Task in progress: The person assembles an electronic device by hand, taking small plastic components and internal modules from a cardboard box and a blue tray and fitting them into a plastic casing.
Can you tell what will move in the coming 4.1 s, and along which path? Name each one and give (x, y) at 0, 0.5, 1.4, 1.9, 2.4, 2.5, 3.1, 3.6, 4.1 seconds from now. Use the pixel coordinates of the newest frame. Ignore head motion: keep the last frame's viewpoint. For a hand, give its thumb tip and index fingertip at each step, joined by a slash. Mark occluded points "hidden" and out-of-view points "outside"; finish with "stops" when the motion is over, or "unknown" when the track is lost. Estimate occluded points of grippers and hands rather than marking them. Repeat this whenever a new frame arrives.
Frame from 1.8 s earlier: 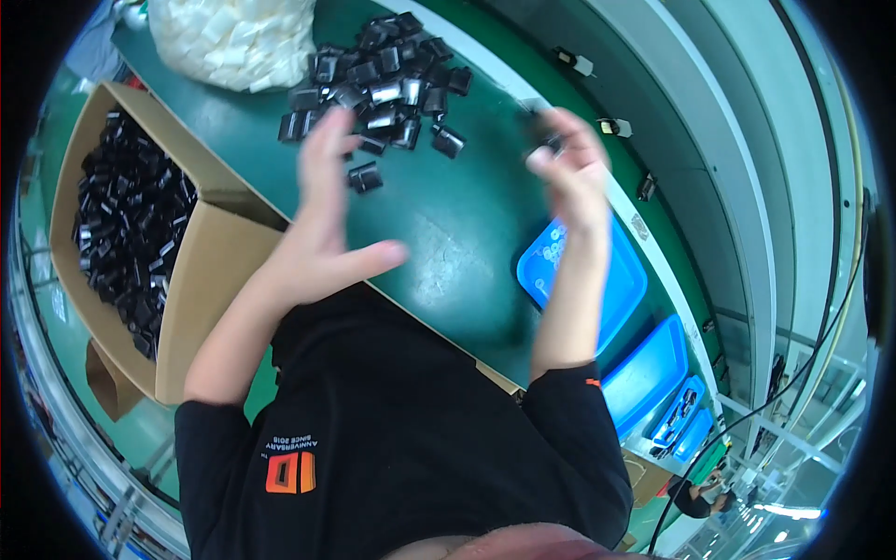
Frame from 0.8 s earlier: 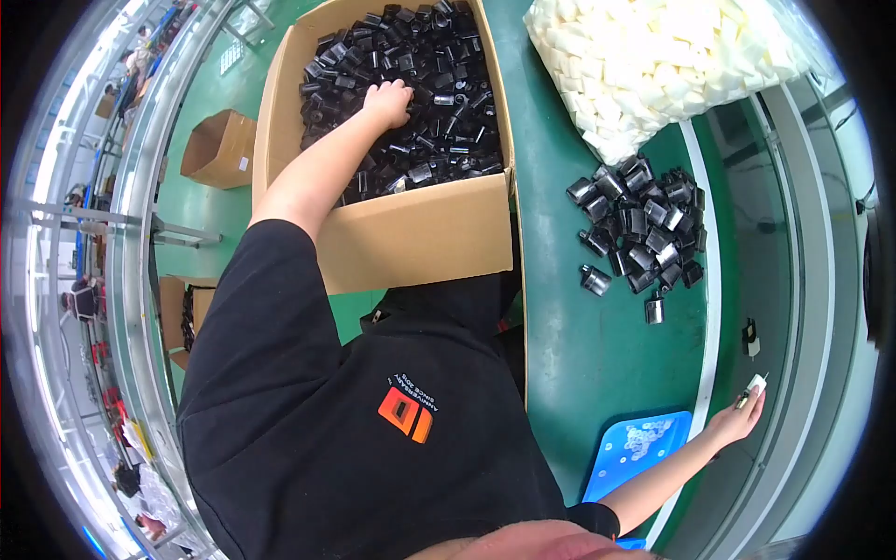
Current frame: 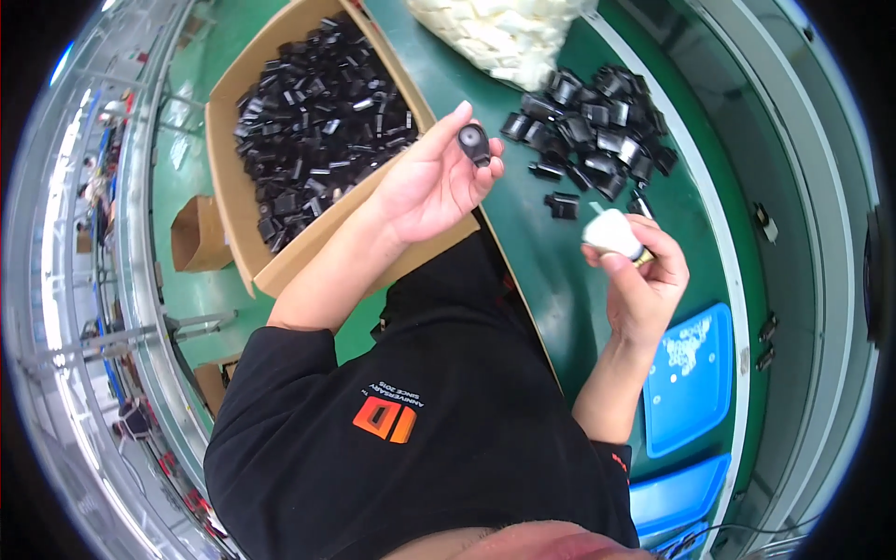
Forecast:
white and gold internal module: (617, 238) (624, 252) (627, 265) hidden hidden hidden hidden hidden hidden
black plastic casing: (475, 143) (563, 211) (606, 267) (648, 297) (646, 296) (648, 296) (651, 295) (661, 303) (675, 303)
left hand: (451, 106)/(486, 126) (575, 237)/(589, 193) (610, 290)/(655, 238) (642, 324)/(678, 270) (640, 325)/(677, 274) (640, 327)/(678, 274) (643, 325)/(685, 272) (644, 334)/(688, 281) (651, 333)/(695, 278)
right hand: (606, 260)/(632, 224) (605, 260)/(622, 231) (635, 270)/(634, 238) (664, 277)/(650, 254) (653, 284)/(651, 259) (654, 288)/(650, 260) (662, 277)/(652, 256) (662, 279)/(645, 247) (659, 277)/(640, 236)

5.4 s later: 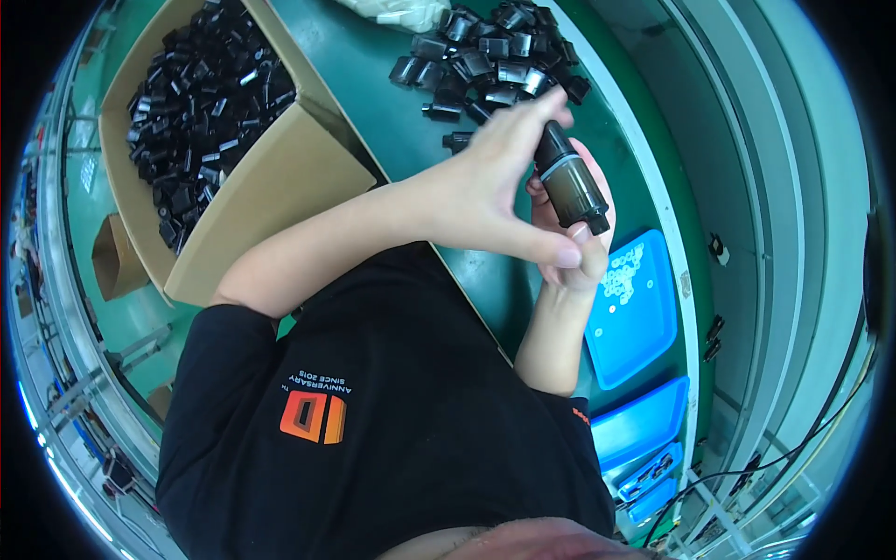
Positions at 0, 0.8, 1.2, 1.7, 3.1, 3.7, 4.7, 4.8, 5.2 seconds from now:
white and gold internal module: (554, 146) (737, 144) (722, 254) stops
black plastic casing: (575, 193) (730, 143) (716, 261) stops
white and gold internal module: (718, 249) (718, 249) (725, 242) (732, 233) (496, 144) (524, 135) (523, 135) (520, 135) (534, 156)
black plastic casing: hidden hidden hidden (240, 87) (414, 127) (451, 126) (460, 127) (465, 129) (519, 153)
left hand: (563, 246)/(573, 99) (318, 123)/(295, 39) (198, 120)/(197, 110) (243, 98)/(242, 78) (415, 160)/(438, 96) (450, 154)/(480, 88) (454, 152)/(489, 93) (457, 153)/(498, 97) (519, 181)/(558, 121)
right hand: (575, 232)/(575, 142) (677, 160)/(687, 155) (725, 250)/(724, 255) (735, 242)/(729, 223) (491, 162)/(514, 118) (495, 141)/(523, 120) (492, 139)/(513, 115) (490, 139)/(507, 113) (538, 140)/(520, 104)

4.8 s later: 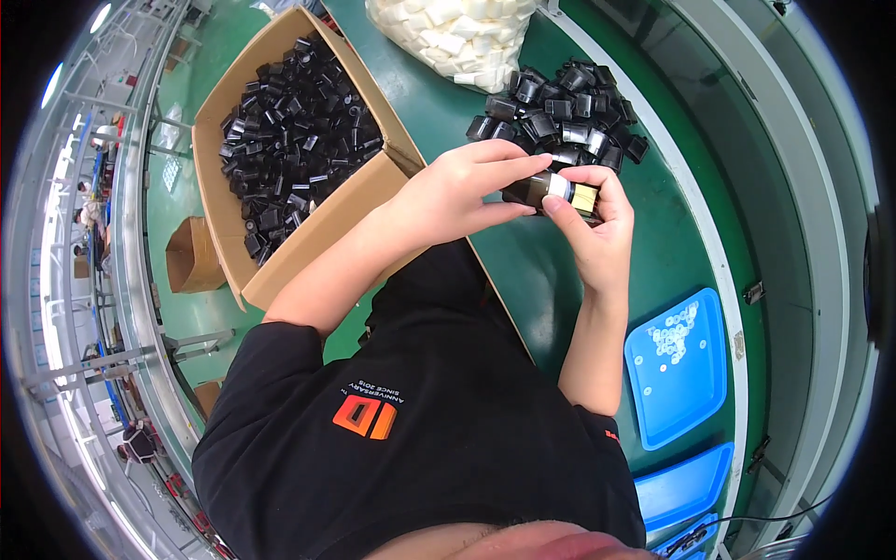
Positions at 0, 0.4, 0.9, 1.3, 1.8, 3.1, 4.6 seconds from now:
white and gold internal module: (573, 195) (587, 214) hidden hidden hidden hidden (577, 167)
black plastic casing: (526, 189) (572, 212) (602, 222) (602, 217) (601, 217) (573, 198) (598, 198)
left hand: (520, 210)/(554, 160) (570, 237)/(601, 182) (588, 242)/(625, 194) (586, 241)/(624, 191) (588, 237)/(620, 191) (574, 232)/(598, 160) (581, 231)/(594, 140)
right hand: (549, 199)/(564, 175) (591, 200)/(576, 166) (611, 200)/(587, 175) (605, 201)/(585, 181) (600, 196)/(581, 179) (587, 217)/(582, 146) (605, 230)/(608, 169)

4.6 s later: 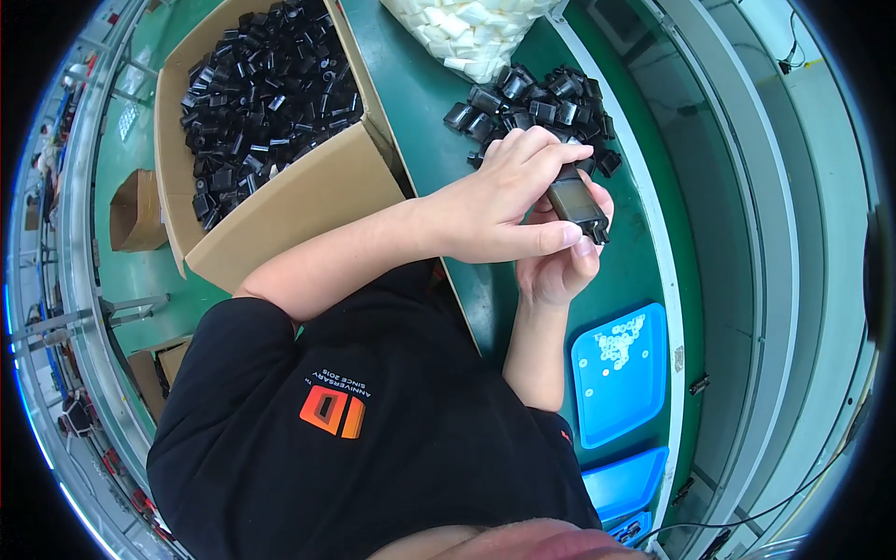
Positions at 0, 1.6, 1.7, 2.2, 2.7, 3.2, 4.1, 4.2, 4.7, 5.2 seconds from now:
white and gold internal module: (563, 174) (530, 204) (531, 202) (574, 183) (567, 197) (609, 200) (710, 290) stops
black plastic casing: (578, 207) (507, 262) (510, 259) (537, 176) (546, 187) (593, 190) (719, 281) stops
left hand: (558, 236)/(585, 152) (492, 288)/(582, 192) (494, 286)/(584, 187) (542, 171)/(567, 157) (560, 181)/(567, 176) (545, 179)/(555, 162) (498, 273)/(516, 265) (499, 280)/(517, 272) (514, 279)/(533, 272) (515, 276)/(530, 267)
right hand: (581, 239)/(590, 180) (518, 295)/(567, 281) (517, 293)/(566, 282) (604, 212)/(631, 186) (590, 196)/(583, 184) (636, 203)/(632, 194) (735, 420)/(781, 338) (729, 471)/(773, 426) (778, 408)/(804, 375) (722, 456)/(780, 399)

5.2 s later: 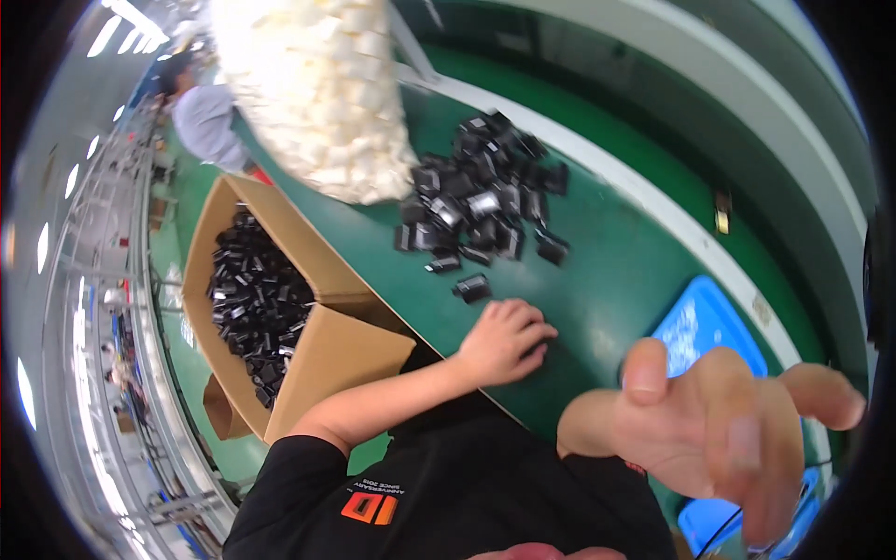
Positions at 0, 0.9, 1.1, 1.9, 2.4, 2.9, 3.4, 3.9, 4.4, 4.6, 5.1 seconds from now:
black plastic casing: (552, 248) (550, 233) (553, 245) (557, 237) (548, 241) (552, 246) (563, 249) (570, 247) (564, 236) (560, 226) (572, 224)
left hand: (542, 349)/(551, 332) (383, 251)/(380, 232) (346, 236)/(341, 220) (362, 245)/(357, 233) (348, 240)/(343, 227) (361, 238)/(360, 219) (371, 242)/(365, 224) (376, 241)/(370, 224) (375, 240)/(368, 224) (376, 242)/(370, 225) (386, 241)/(382, 222)
right hand: (766, 514)/(849, 396) (559, 237)/(559, 273) (536, 250)/(547, 278) (562, 232)/(554, 229) (553, 234)/(542, 229) (560, 248)/(547, 246) (583, 252)/(572, 249) (592, 234)/(597, 220) (567, 226)/(587, 201) (562, 226)/(576, 202) (574, 241)/(568, 213)

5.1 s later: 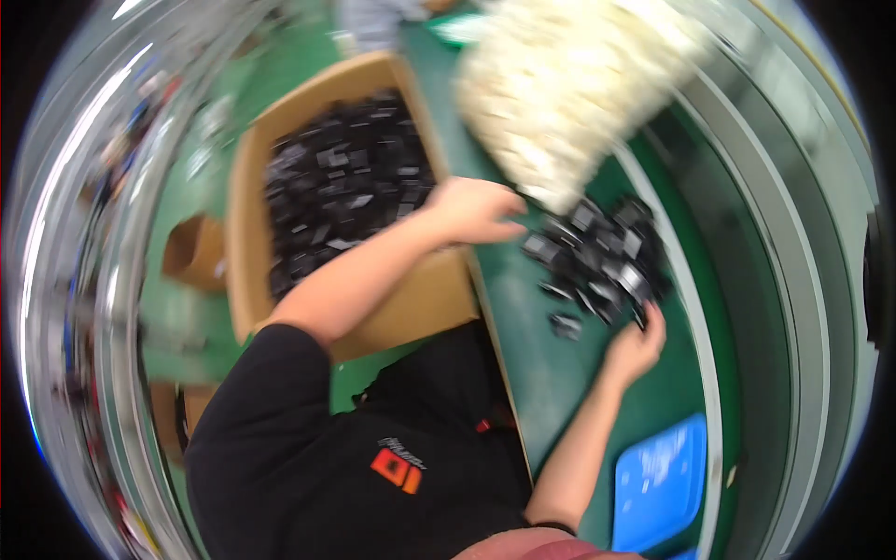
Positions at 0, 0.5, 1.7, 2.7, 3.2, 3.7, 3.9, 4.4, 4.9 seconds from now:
empty blue plastic tray: outside outside outside outside (727, 547) (671, 445) (659, 405) (612, 393) (593, 379)
left hand: (512, 230)/(511, 210) (481, 202)/(482, 188) (510, 228)/(510, 212) (505, 221)/(515, 214) (536, 235)/(553, 219) (532, 334)/(564, 250) (539, 315)/(569, 241) (543, 286)/(555, 234) (562, 308)/(572, 228)
right hand: (635, 326)/(645, 304) (620, 306)/(627, 297) outside outside outside (682, 471)/(683, 471) (663, 440)/(662, 434) (617, 446)/(623, 433) (642, 256)/(675, 241)

